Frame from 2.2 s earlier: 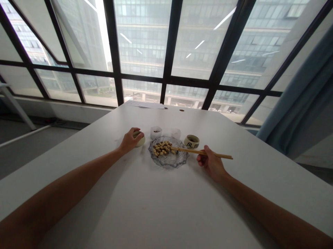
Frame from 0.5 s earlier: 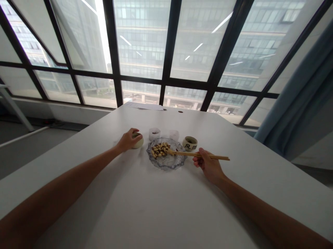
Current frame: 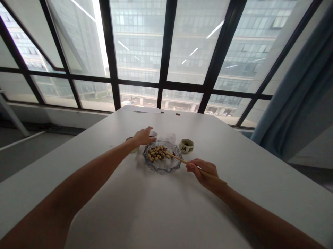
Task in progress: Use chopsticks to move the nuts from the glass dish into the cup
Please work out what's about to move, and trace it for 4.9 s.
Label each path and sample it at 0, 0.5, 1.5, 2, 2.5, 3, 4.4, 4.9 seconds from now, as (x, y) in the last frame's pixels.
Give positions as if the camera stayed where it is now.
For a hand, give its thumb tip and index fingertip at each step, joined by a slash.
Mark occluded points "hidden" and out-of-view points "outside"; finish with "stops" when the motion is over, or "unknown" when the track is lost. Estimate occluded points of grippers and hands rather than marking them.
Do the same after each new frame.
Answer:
wooden chopsticks: (191, 166) (178, 136) (191, 148) (183, 152) (191, 150) (195, 158) (183, 139) (193, 145)
left hand: (155, 139)/(153, 130) (156, 139)/(158, 126) (138, 139)/(135, 134) (139, 139)/(135, 135) (142, 148)/(137, 135) (141, 152)/(140, 138) stops
right hand: (188, 164)/(187, 169) (169, 133)/(171, 138) (183, 142)/(184, 152) (175, 148)/(176, 154) (191, 144)/(188, 151) (196, 149)/(192, 156) (175, 130)/(174, 142) (187, 137)/(186, 146)

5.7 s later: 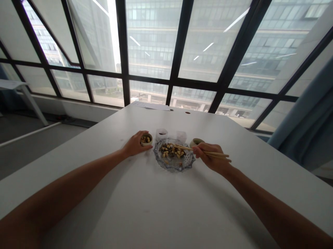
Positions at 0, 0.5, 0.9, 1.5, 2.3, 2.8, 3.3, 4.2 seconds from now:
wooden chopsticks: (200, 151) (206, 152) (207, 157) (211, 161) (206, 156) (205, 156) (198, 168) (210, 158)
left hand: (151, 146)/(149, 133) (151, 145)/(147, 133) (151, 144)/(146, 133) (151, 144)/(147, 133) (151, 143)/(147, 133) (151, 143)/(147, 134) (151, 144)/(147, 133) (164, 136)/(161, 124)
right hand: (192, 148)/(197, 155) (206, 140)/(205, 150) (214, 145)/(205, 156) (203, 153)/(200, 162) (208, 147)/(202, 154) (210, 148)/(204, 155) (199, 169)/(194, 172) (217, 149)/(206, 156)

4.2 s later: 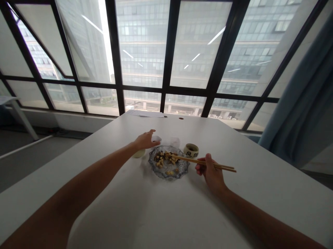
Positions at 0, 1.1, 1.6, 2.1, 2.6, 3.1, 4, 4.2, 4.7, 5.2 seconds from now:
wooden chopsticks: (203, 163) (197, 154) (200, 153) (186, 139) (200, 153) (199, 151) (194, 140) (179, 138) (191, 148) (187, 152)
right hand: (208, 154)/(199, 161) (187, 146)/(186, 158) (194, 145)/(192, 156) (177, 134)/(179, 140) (189, 148)/(193, 159) (187, 147)/(191, 157) (182, 134)/(187, 143) (172, 132)/(176, 140) (180, 142)/(183, 152) (177, 144)/(183, 155)

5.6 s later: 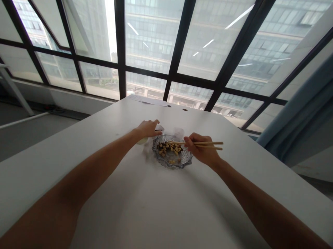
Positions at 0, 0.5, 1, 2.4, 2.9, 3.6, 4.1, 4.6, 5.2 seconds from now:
wooden chopsticks: (196, 144) (189, 146) (191, 147) (218, 158) (223, 157) (241, 145) (231, 148) (246, 150) (205, 142)
left hand: (162, 133)/(158, 123) (162, 133)/(158, 123) (162, 134)/(158, 123) (147, 142)/(146, 126) (149, 133)/(143, 121) (191, 149)/(193, 135) (196, 149)/(193, 135) (187, 140)/(187, 127) (146, 131)/(141, 123)
right hand: (183, 138)/(187, 147) (175, 143)/(184, 150) (177, 143)/(186, 151) (213, 151)/(209, 157) (216, 148)/(211, 153) (230, 137)/(227, 146) (223, 142)/(222, 149) (238, 136)/(227, 147) (196, 136)/(195, 146)

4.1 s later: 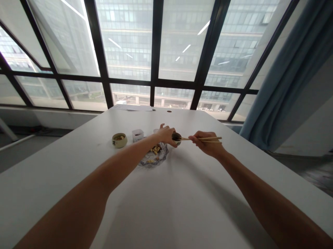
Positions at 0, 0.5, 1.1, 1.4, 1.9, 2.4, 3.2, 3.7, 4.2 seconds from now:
wooden chopsticks: (199, 139) (205, 138) (174, 138) (170, 143) (179, 139) (175, 137) (179, 133) (172, 135) (154, 132)
left hand: (177, 146)/(174, 133) (167, 139)/(167, 127) (128, 137)/(123, 130) (129, 139)/(121, 131) (129, 139)/(122, 132) (129, 139)/(122, 132) (130, 145)/(126, 132) (132, 145)/(127, 132) (133, 145)/(128, 131)
right hand: (190, 135)/(194, 142) (195, 128)/(194, 138) (165, 133)/(169, 143) (162, 133)/(169, 146) (165, 134)/(175, 144) (165, 130)/(169, 142) (174, 122)/(175, 133) (168, 124)/(167, 135) (147, 125)/(149, 134)

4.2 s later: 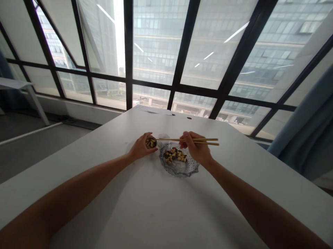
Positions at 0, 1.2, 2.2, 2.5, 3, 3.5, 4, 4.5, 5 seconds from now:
wooden chopsticks: (189, 140) (206, 149) (213, 145) (209, 146) (206, 143) (207, 153) (209, 152) (206, 152) (209, 153)
left hand: (157, 149)/(152, 134) (153, 143)/(147, 133) (164, 141)/(167, 128) (165, 141)/(170, 127) (166, 141)/(167, 127) (164, 140)/(163, 131) stops
right hand: (184, 132)/(181, 142) (204, 140)/(199, 148) (213, 136)/(205, 143) (209, 137)/(200, 143) (203, 134)/(196, 143) (200, 145)/(199, 157) stops

